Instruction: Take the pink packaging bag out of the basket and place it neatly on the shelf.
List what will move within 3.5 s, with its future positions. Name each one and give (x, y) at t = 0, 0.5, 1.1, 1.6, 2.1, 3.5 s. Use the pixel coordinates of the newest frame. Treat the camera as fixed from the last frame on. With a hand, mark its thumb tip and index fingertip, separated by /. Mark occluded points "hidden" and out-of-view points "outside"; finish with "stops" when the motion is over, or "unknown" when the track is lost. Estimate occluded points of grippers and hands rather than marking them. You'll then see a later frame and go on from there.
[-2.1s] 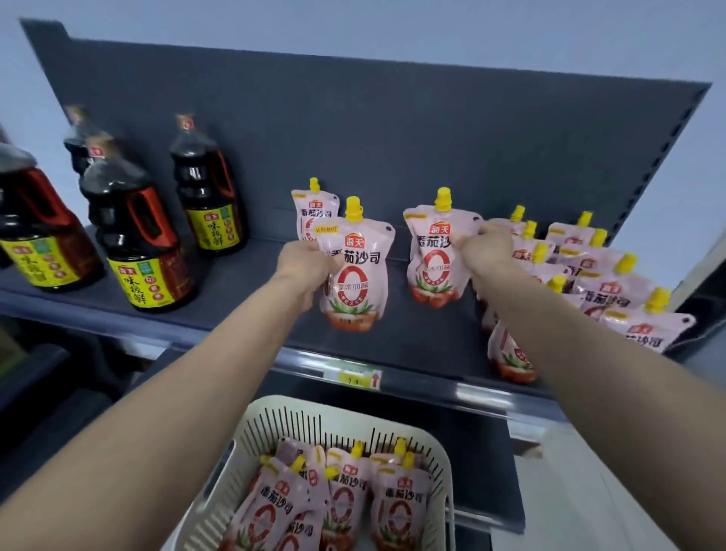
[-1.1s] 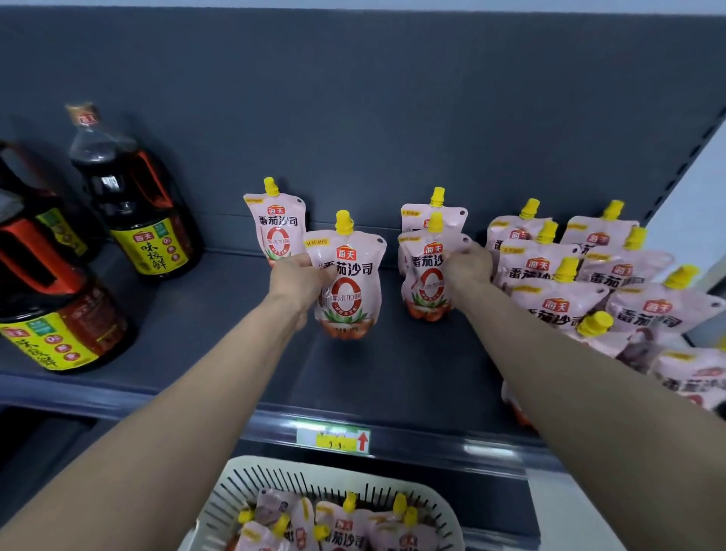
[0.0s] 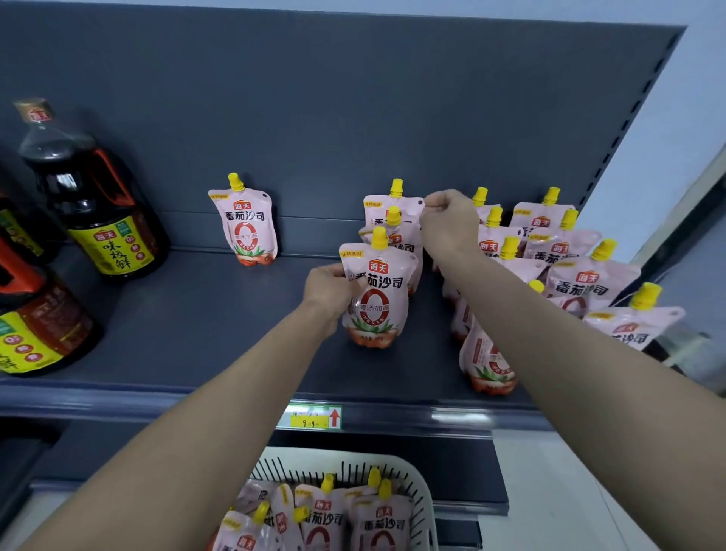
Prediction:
pink ketchup pouch: (375, 293) (391, 298) stops
pink ketchup pouch: (381, 523) (381, 523) (381, 523) (381, 523) (364, 538) (288, 335)
pink ketchup pouch: (243, 535) (243, 535) (243, 535) (243, 535) (251, 542) (221, 336)
left hand: (364, 283)/(362, 270) (381, 291)/(379, 279) (322, 377)/(324, 367) (239, 549)/(246, 515) outside/(213, 532) (129, 356)/(134, 341)
right hand: (435, 215)/(429, 198) (443, 218)/(428, 210) (368, 379)/(362, 371) (350, 529)/(365, 532) (361, 540)/(375, 521) (331, 325)/(322, 321)

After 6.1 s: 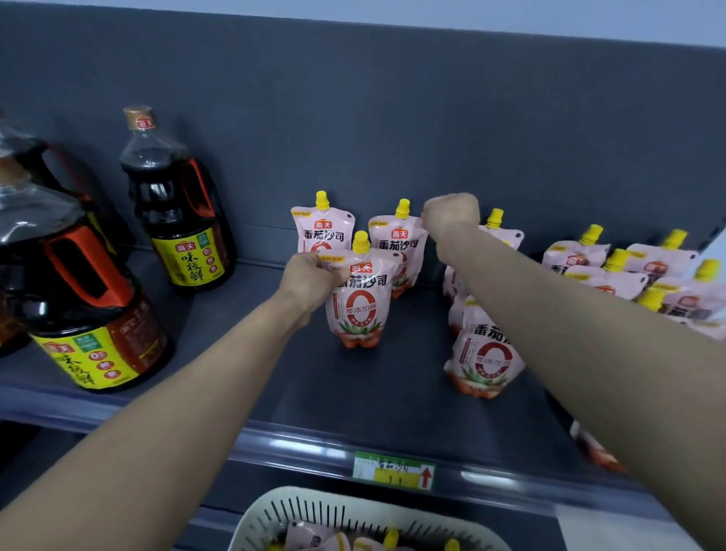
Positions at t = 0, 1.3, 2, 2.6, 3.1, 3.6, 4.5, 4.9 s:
pink ketchup pouch: (361, 298) (387, 260) stops
pink ketchup pouch: outside outside outside outside outside (577, 475) (510, 397) (510, 393)
pink ketchup pouch: outside outside outside outside outside (417, 483) (375, 358) (370, 339)
left hand: (347, 274)/(348, 264) (374, 359)/(385, 339) outside/(329, 533) outside outside (420, 509)/(443, 512) (379, 362)/(376, 338) (372, 337)/(370, 318)
right hand: (420, 221)/(422, 209) (429, 370)/(429, 352) outside/(440, 533) outside outside (622, 422)/(686, 470) (542, 377)/(551, 381) (583, 311)/(567, 302)

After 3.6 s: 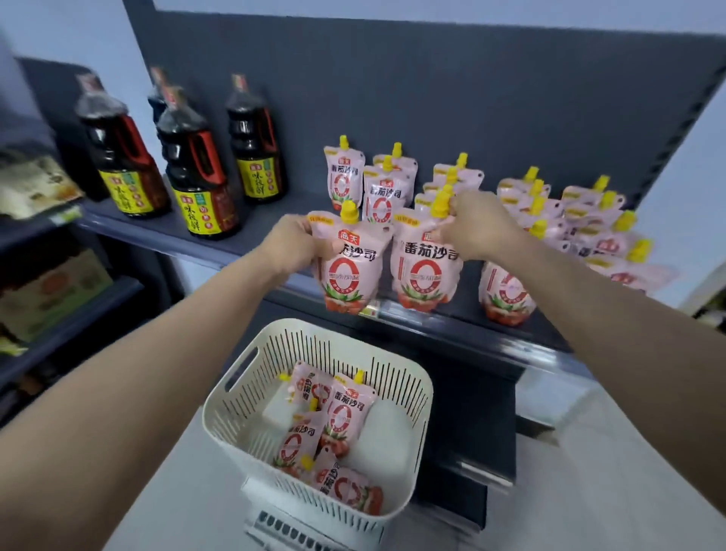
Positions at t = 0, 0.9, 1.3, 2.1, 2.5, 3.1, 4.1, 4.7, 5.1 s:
pink ketchup pouch: (348, 264) (345, 220) (348, 216) (369, 217) (369, 219) (356, 188) stops
pink ketchup pouch: (345, 412) (345, 412) (345, 412) (345, 412) (345, 412) (345, 412) (346, 416) (334, 384) (345, 251)
pink ketchup pouch: (298, 441) (298, 441) (298, 441) (298, 441) (298, 441) (298, 441) (293, 449) (286, 407) (285, 297)
left hand: (337, 251)/(342, 242) (343, 210)/(347, 203) (347, 206)/(350, 200) (367, 206)/(372, 204) (364, 210)/(364, 202) (315, 328)/(319, 317) (306, 430)/(296, 420) (297, 389)/(289, 384) (285, 276)/(284, 271)
right hand: (449, 227)/(460, 235) (442, 235)/(446, 237) (457, 184)/(455, 184) (417, 184)/(416, 191) (411, 188)/(410, 193) (349, 335)/(356, 337) (352, 400)/(359, 405) (341, 362)/(341, 361) (355, 227)/(353, 223)

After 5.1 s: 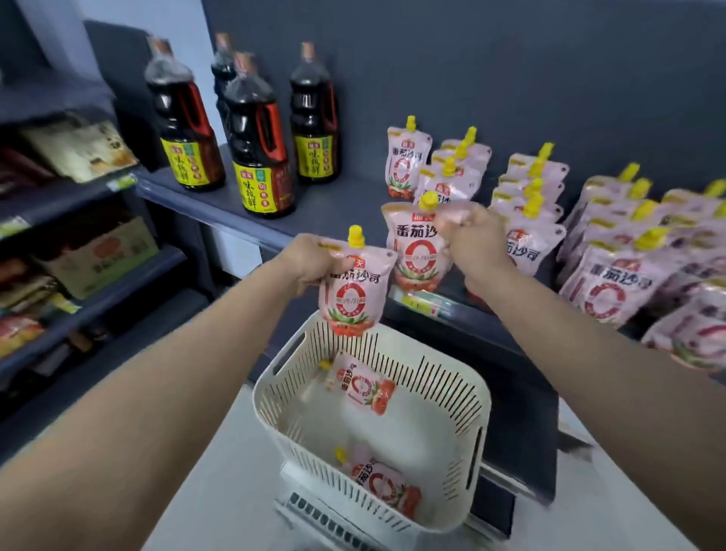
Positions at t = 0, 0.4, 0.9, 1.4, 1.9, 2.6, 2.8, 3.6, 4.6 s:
pink ketchup pouch: (421, 244) (426, 224) (432, 235) (440, 239) stops
pink ketchup pouch: (353, 289) (354, 219) (360, 207) (365, 199) (372, 194) (390, 183) (395, 181) (391, 190) (391, 190)
left hand: (352, 266)/(348, 260) (345, 188)/(350, 176) (352, 175)/(355, 167) (356, 167)/(358, 159) (368, 162)/(368, 157) (383, 158)/(386, 152) (387, 158)/(392, 150) (403, 156)/(405, 147) (350, 387)/(343, 389)
right hand: (437, 219)/(437, 215) (448, 203)/(443, 199) (448, 218)/(454, 209) (459, 168)/(466, 144) (463, 153)/(461, 144) (440, 158)/(437, 157) (439, 167)/(437, 167) (472, 175)/(472, 171) (376, 435)/(381, 432)

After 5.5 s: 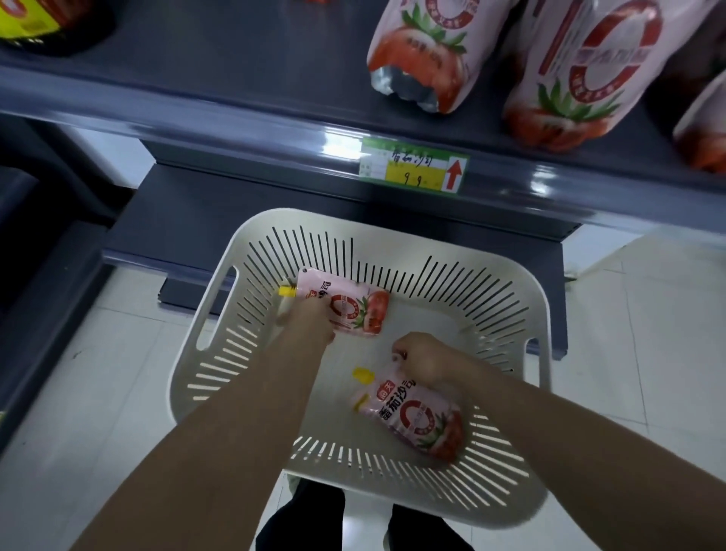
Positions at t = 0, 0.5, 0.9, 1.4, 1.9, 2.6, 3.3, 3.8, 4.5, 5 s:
pink ketchup pouch: (437, 40) (437, 40) (437, 40) (437, 40) (437, 40) (437, 40) (437, 40) (437, 40) (448, 24) (440, 11)
pink ketchup pouch: (413, 414) (405, 346) (436, 254) hidden outside outside outside stops
pink ketchup pouch: (341, 303) (352, 305) (320, 295) outside outside outside outside stops
left hand: (333, 299)/(326, 302) (337, 304)/(328, 298) (308, 272)/(300, 259) outside outside outside outside outside outside outside
right hand: (405, 364)/(399, 363) (413, 312)/(405, 320) (474, 170)/(467, 186) unknown

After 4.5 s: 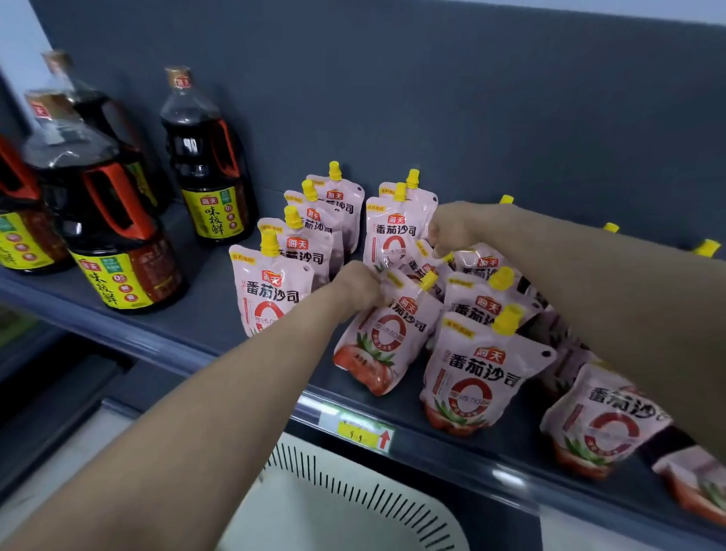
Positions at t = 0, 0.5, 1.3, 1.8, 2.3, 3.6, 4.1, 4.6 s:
pink ketchup pouch: (422, 267) (431, 277) (417, 269) (397, 256) (396, 258) (404, 263) stops
pink ketchup pouch: (388, 332) (380, 332) (377, 331) (378, 330) (375, 329) (376, 336) (375, 341) (377, 333)
left hand: (386, 303)/(379, 295) (371, 303)/(388, 287) (379, 294)/(389, 286) (378, 297)/(375, 280) (367, 292)/(372, 278) (356, 305)/(377, 286) (380, 291)/(380, 293) (376, 294)/(375, 290)
right hand: (433, 254)/(442, 248) (428, 265)/(438, 260) (420, 242)/(417, 249) (388, 220)/(384, 226) (400, 249)/(387, 225) (421, 259)/(413, 241) (420, 255)/(410, 231) (420, 247)/(403, 225)

